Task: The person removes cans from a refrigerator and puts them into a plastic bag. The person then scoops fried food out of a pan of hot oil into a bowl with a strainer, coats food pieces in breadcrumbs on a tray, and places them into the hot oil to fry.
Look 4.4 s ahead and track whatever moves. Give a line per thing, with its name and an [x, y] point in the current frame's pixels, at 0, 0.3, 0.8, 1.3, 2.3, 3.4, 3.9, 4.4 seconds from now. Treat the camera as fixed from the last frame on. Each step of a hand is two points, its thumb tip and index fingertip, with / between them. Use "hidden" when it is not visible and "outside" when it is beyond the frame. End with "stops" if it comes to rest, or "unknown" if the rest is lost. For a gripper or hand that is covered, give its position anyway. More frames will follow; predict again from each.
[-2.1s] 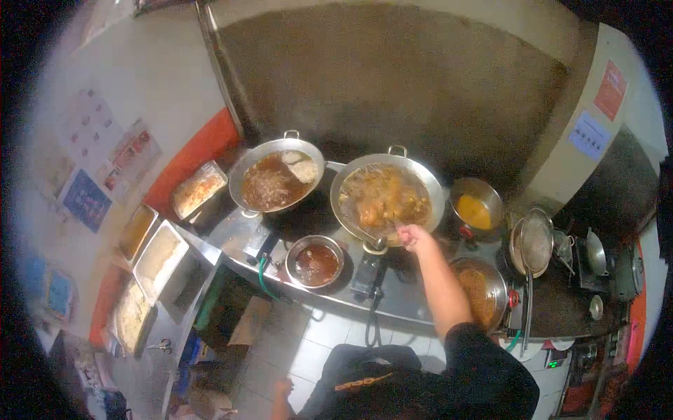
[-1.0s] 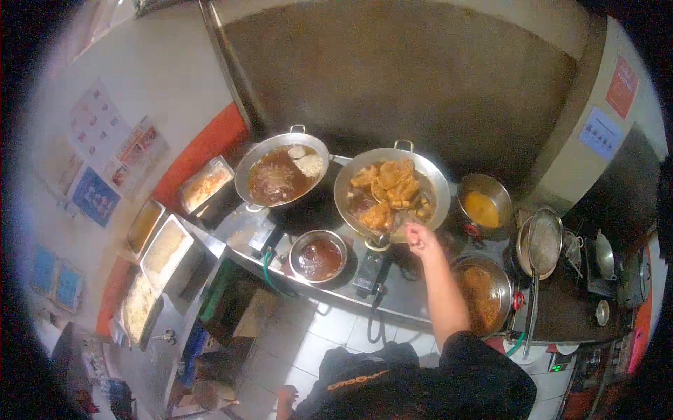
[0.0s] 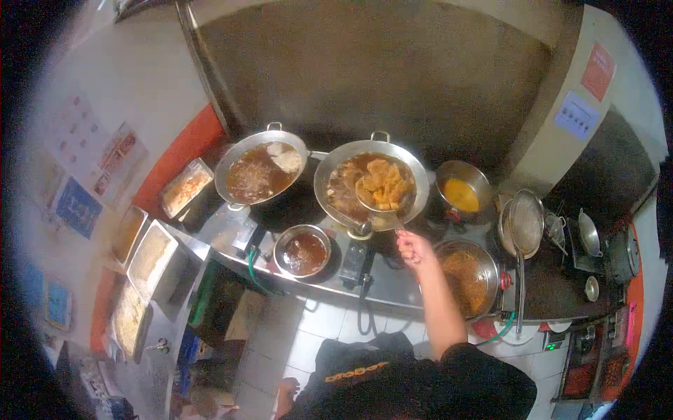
metal mesh strainer with handle: [383, 190] [378, 178] [367, 176] [373, 182] [461, 259] [486, 278] [488, 257] [418, 165]
heap of golden fried food: [383, 184] [377, 169] [368, 167] [375, 173] [461, 250] [458, 276] stops
left hand: [298, 378]/[300, 377] [295, 382]/[298, 381] [292, 376]/[294, 378] [291, 377]/[293, 377] [288, 365]/[290, 366] [293, 354]/[294, 355] stops
right hand: [402, 236]/[400, 232] [400, 227]/[398, 220] [386, 224]/[386, 220] [387, 237]/[386, 232] [459, 326]/[458, 315] [482, 349]/[489, 334] [477, 338]/[480, 322] [432, 219]/[428, 215]

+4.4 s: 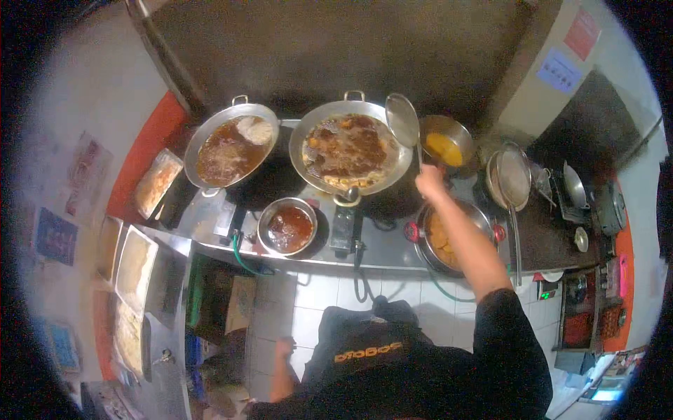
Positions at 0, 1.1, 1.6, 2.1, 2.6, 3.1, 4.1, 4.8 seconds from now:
metal mesh strainer with handle: [403, 121] [344, 156] [344, 135] [358, 135] [353, 127] [359, 138] [368, 126] [418, 170]
batch of golden fried pieces: [346, 145] [336, 142] [338, 130] [349, 129] [347, 123] [350, 133] [360, 116] [403, 158]
left hand: [294, 339]/[295, 339] [296, 350]/[296, 349] [307, 367]/[308, 368] [296, 359]/[301, 359] [311, 371]/[312, 372] [315, 368]/[314, 367] [315, 367]/[312, 365] [307, 360]/[308, 361]
right hand: [424, 177]/[418, 173] [361, 178]/[363, 180] [362, 165]/[364, 167] [364, 165]/[366, 166] [365, 160]/[366, 160] [379, 181]/[379, 177] [391, 184]/[389, 177] [442, 239]/[438, 230]

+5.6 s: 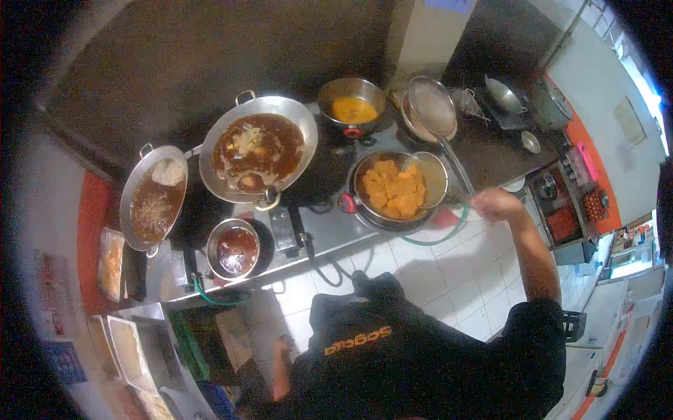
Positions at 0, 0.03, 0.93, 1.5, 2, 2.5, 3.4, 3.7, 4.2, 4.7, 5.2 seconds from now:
metal mesh strainer with handle: [426, 180] [426, 179] [422, 176] [315, 102] [261, 118] [242, 146] [233, 155] [248, 153] [249, 156] [345, 154] [420, 164]
few small fried nuggets: [250, 147] [250, 147] [250, 147] [250, 147] [250, 147] [237, 154] [242, 148] [250, 149] [251, 150] [338, 148] [395, 167]
left hand: [287, 335]/[290, 334] [288, 335]/[291, 335] [286, 336]/[284, 334] [294, 354]/[295, 352] [320, 374]/[321, 373] [325, 363]/[326, 363] [324, 368]/[322, 366] [301, 364]/[302, 362] [307, 368]/[307, 368] [308, 369]/[308, 368] [280, 341]/[284, 341]
right hand: [477, 206]/[477, 210] [476, 208]/[477, 210] [463, 237]/[459, 221] [367, 179]/[361, 162] [297, 149]/[299, 151] [281, 164]/[279, 163] [279, 179]/[277, 176] [283, 185]/[281, 181] [290, 191]/[288, 189] [399, 226]/[391, 218] [455, 231]/[452, 218]

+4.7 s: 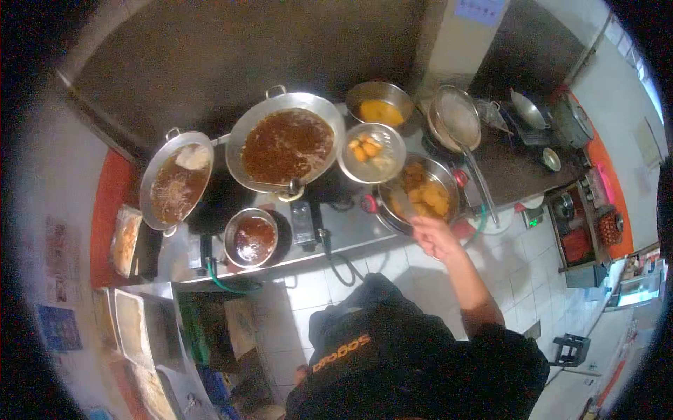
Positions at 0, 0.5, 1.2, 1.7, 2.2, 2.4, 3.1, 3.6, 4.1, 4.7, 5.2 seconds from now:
metal mesh strainer with handle: [371, 153] [442, 170] [447, 186] [317, 100] [286, 149] [269, 151] [281, 121] [284, 130] [279, 133] [232, 188] [244, 235]
few small fried nuggets: [364, 148] [418, 171] hidden hidden hidden hidden hidden hidden hidden hidden hidden
left hand: [310, 364]/[310, 363] [286, 333]/[290, 334] [302, 344]/[305, 341] [295, 348]/[297, 347] [330, 360]/[329, 359] [328, 356]/[327, 354] [331, 353]/[331, 352] [337, 361]/[337, 360] [334, 368]/[334, 366] [331, 373]/[327, 369] [332, 382]/[328, 378]
right hand: [417, 227]/[411, 219] [471, 239]/[470, 226] [477, 251]/[474, 239] [360, 155]/[356, 153] [307, 170]/[307, 171] [295, 165]/[296, 164] [308, 148]/[307, 148] [314, 159]/[312, 158] [314, 163]/[313, 163] [308, 239]/[301, 233] [318, 262]/[311, 255]

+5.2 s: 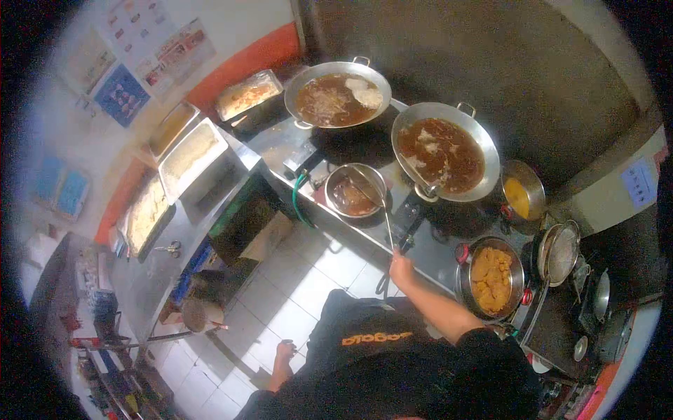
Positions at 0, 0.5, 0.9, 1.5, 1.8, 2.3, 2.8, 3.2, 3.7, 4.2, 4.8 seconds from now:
metal mesh strainer with handle: [364, 186] [365, 154] [481, 138] [443, 164] [430, 148] [461, 142] [462, 147] [457, 149] [455, 147] [459, 148] [427, 137]
left hand: [296, 345]/[295, 339] [291, 335]/[293, 331] [288, 332]/[289, 329] [297, 345]/[297, 339] [299, 342]/[296, 337] [309, 336]/[305, 333] [306, 334]/[303, 333] [304, 338]/[302, 336] [299, 341]/[298, 338] [293, 331]/[295, 328] [294, 340]/[295, 339]
right hand: [395, 258]/[395, 248] [401, 229]/[393, 222] [481, 202]/[479, 192] [456, 198]/[459, 198] [446, 175]/[445, 175] [467, 178]/[466, 180] [464, 188]/[463, 188] [460, 189]/[461, 189] [463, 191]/[464, 193] [471, 185]/[472, 188] [443, 219]/[440, 211]

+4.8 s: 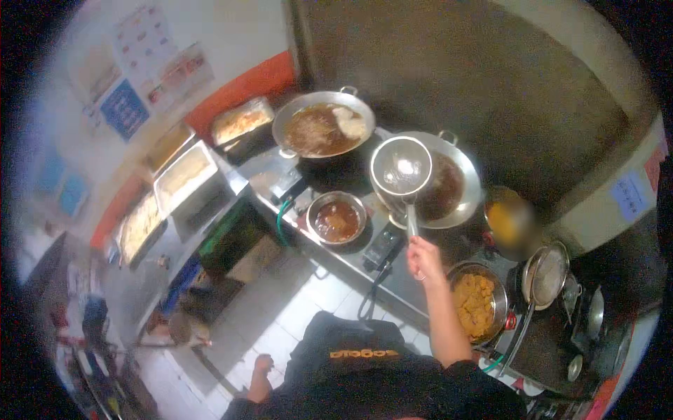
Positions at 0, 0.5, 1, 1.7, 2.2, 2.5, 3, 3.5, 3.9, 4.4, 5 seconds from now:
metal mesh strainer with handle: [402, 166] [346, 207] [337, 208] stops
small clear plastic bag of white pieces: hidden hidden [130, 231] [129, 227] [114, 270] stops
breadcrumb-coated cutlet: hidden hidden hidden [138, 204] [138, 202] [139, 201] [140, 202] [139, 205] [137, 206] [125, 205] [122, 183]
left hand: [273, 358]/[274, 357] [278, 367]/[277, 363] [235, 366]/[234, 365] [130, 229]/[130, 228] [115, 249]/[113, 246] [124, 217]/[125, 214] [131, 214]/[130, 215] [130, 212]/[131, 212] [133, 214]/[133, 212] [118, 214]/[116, 213] [115, 225]/[113, 225]
right hand: [411, 246]/[409, 238] [376, 278]/[373, 269] [346, 263]/[344, 268] [146, 230]/[146, 227] [142, 210]/[147, 204] [144, 208]/[146, 200] [145, 203]/[147, 199] [141, 202]/[145, 200] [138, 206]/[144, 201] [128, 208]/[131, 202] [126, 185]/[132, 182]

